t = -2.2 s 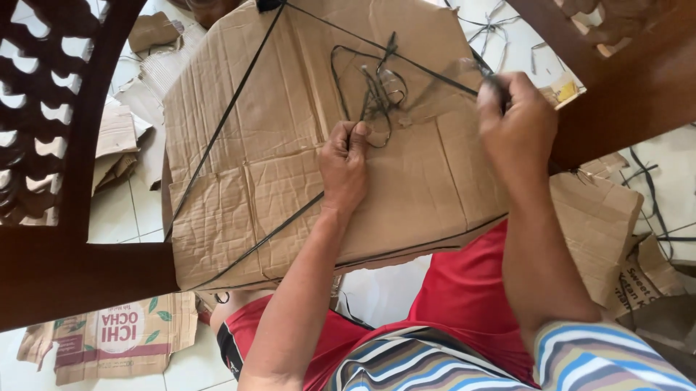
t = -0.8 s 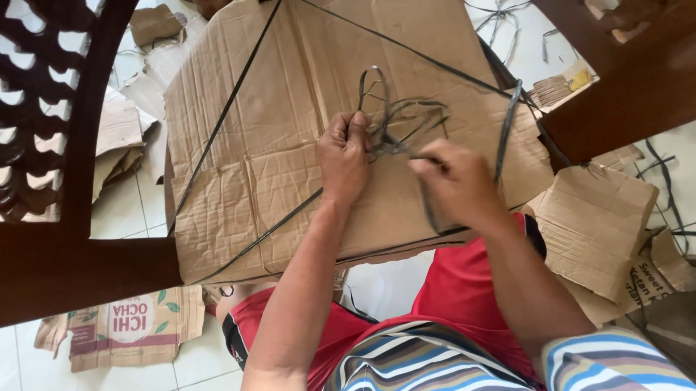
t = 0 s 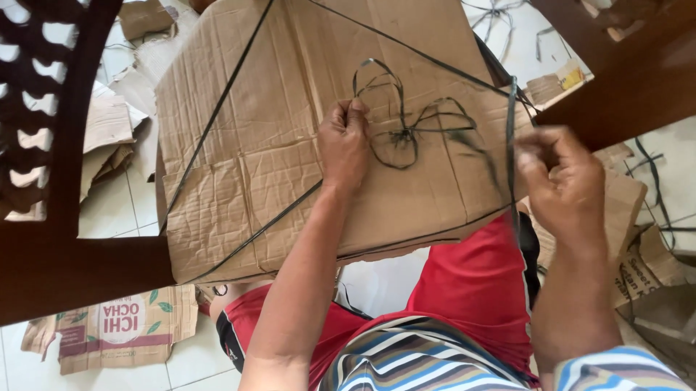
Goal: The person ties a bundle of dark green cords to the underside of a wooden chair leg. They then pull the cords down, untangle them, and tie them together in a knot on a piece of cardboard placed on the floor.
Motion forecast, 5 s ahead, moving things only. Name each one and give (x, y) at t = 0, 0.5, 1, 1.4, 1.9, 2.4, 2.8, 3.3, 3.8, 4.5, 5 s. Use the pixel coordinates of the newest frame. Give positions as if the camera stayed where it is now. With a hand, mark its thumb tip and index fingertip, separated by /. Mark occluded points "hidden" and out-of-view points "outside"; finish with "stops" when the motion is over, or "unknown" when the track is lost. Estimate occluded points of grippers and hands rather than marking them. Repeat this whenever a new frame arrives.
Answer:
dark green cord: (405, 133) (405, 135) (405, 147) (446, 119) (440, 127) (430, 97) (429, 99) (470, 133) (477, 136) (448, 157) (445, 145)
right hand: (524, 168)/(521, 150) (426, 140)/(425, 119) (425, 153)/(433, 126) (560, 130)/(565, 130) (575, 146)/(573, 141) (562, 169)/(586, 138) (460, 113)/(432, 73) (512, 135)/(508, 146) (611, 174)/(606, 159) (567, 232)/(558, 218) (527, 201)/(536, 181)

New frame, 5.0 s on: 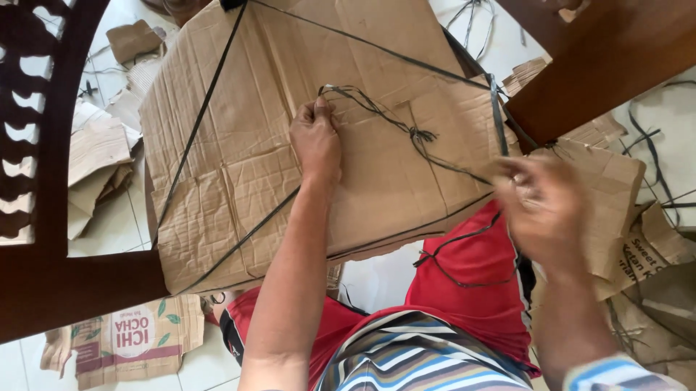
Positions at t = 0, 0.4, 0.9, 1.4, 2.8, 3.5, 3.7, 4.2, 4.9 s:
dark green cord: (415, 134) (411, 137) (405, 138) (405, 140) (424, 108) (394, 98) (389, 83) (365, 55) (381, 53)
left hand: (320, 99)/(333, 107) (319, 98)/(333, 108) (319, 99)/(333, 109) (322, 100)/(337, 110) (371, 117)/(373, 127) (373, 123)/(369, 122) (365, 111)/(367, 116) (347, 86)/(345, 84) (374, 63)/(367, 68)
right hand: (499, 181)/(505, 160) (444, 163)/(452, 164) (418, 161)/(430, 155) (420, 164)/(431, 157) (513, 166)/(524, 132) (417, 81)/(407, 104) (415, 65)/(406, 74) (385, 25)/(390, 32) (392, 38)/(391, 42)

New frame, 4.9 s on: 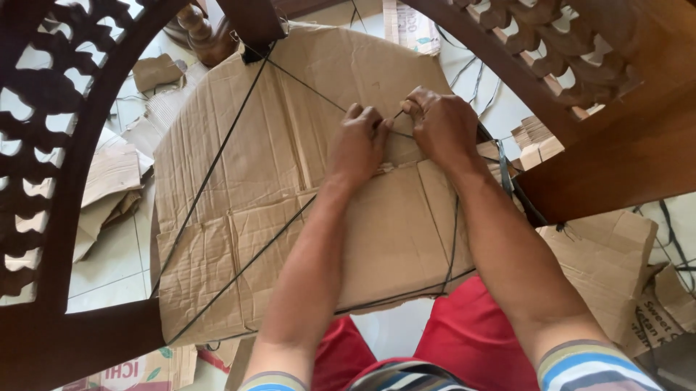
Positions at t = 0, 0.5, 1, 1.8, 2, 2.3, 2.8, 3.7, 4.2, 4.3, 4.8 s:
left hand: (389, 124)/(381, 126) (378, 144)/(383, 133) (381, 138)/(384, 135) (377, 139)/(380, 136) (378, 139)/(380, 134) (378, 137)/(380, 132) (377, 137)/(379, 131) (377, 119)/(378, 121) (378, 128)/(377, 126) (376, 132)/(375, 129) (372, 131)/(371, 113)
right hand: (409, 104)/(407, 106) (410, 104)/(409, 106) (407, 103)/(406, 103) (404, 107)/(407, 105) (405, 109)/(412, 105) (407, 105)/(414, 102) (409, 103)/(415, 101) (411, 90)/(419, 91) (413, 94)/(420, 93) (414, 94)/(419, 92) (419, 80)/(429, 93)

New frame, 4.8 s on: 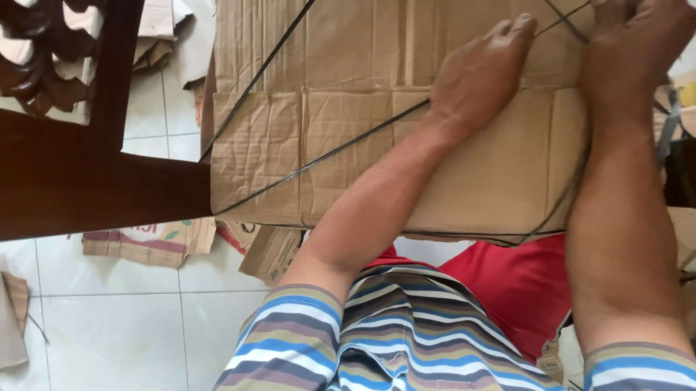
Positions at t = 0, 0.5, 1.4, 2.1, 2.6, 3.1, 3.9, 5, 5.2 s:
dark green cord: (560, 20) (564, 21) (569, 16) (565, 14) (564, 14) (566, 9) (558, 35) (566, 45) (562, 46)
left hand: (516, 50)/(526, 23) (532, 41)/(532, 25) (536, 36)/(528, 33) (530, 32)/(524, 33) (534, 35)/(528, 35) (536, 28)/outside (542, 41)/(544, 36) (552, 27)/(529, 42) (547, 31)/(527, 42)
right hand: outside/(613, 11) outside outside/(618, 14) outside outside outside (572, 25)/(582, 22) (546, 69)/(571, 45) (540, 76)/(558, 50)

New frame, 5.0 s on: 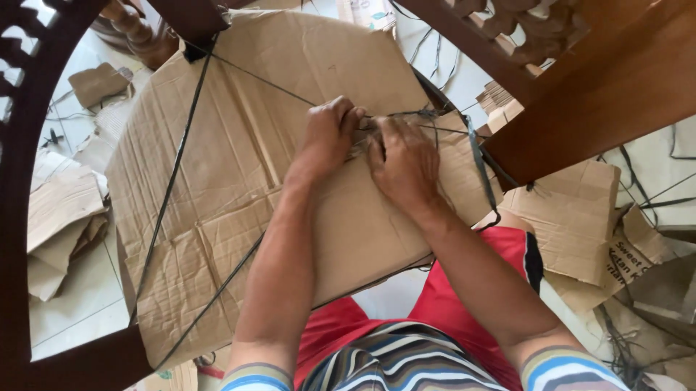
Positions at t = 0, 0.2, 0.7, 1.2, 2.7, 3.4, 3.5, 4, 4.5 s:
dark green cord: (375, 119) (373, 121) (382, 128) (375, 129) (350, 189) (357, 193) (360, 191) (359, 192) (352, 194)
left hand: (359, 112)/(354, 125) (358, 116)/(352, 125) (365, 118)/(360, 129) (365, 123)/(362, 132) (343, 170)/(357, 158) (346, 167)/(352, 159) stops
right hand: (369, 140)/(376, 120) (368, 146)/(370, 126) (369, 151)/(373, 144) (368, 149)/(372, 146) (350, 236)/(355, 230) (368, 241)/(366, 232) (372, 237)/(371, 228) (372, 240)/(368, 227) (364, 246)/(353, 230)

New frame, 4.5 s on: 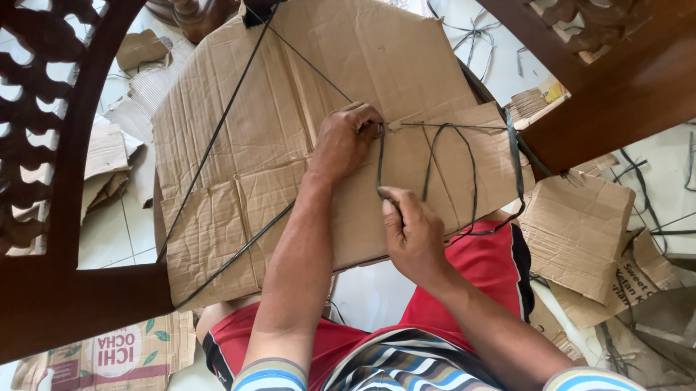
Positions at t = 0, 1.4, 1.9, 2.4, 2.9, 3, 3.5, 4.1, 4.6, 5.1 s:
dark green cord: (381, 157) (374, 171) (373, 173) (385, 170) (381, 171) (382, 171) (382, 168) (376, 167) stops
left hand: (375, 131)/(380, 126) (374, 130)/(381, 127) (373, 130)/(380, 127) (375, 133)/(379, 129) (377, 134)/(382, 129) (378, 134)/(382, 129) (376, 132)/(381, 129) (367, 131)/(377, 115) (367, 121)/(359, 111) (378, 124)/(383, 117)
right hand: (388, 205)/(379, 191) (410, 186)/(396, 172) (374, 219)/(380, 219) (388, 227)/(394, 240) (378, 234)/(390, 248) (380, 233)/(388, 246) (383, 231)/(383, 243) (369, 231)/(375, 241) (356, 231)/(363, 241) (361, 229)/(363, 244)

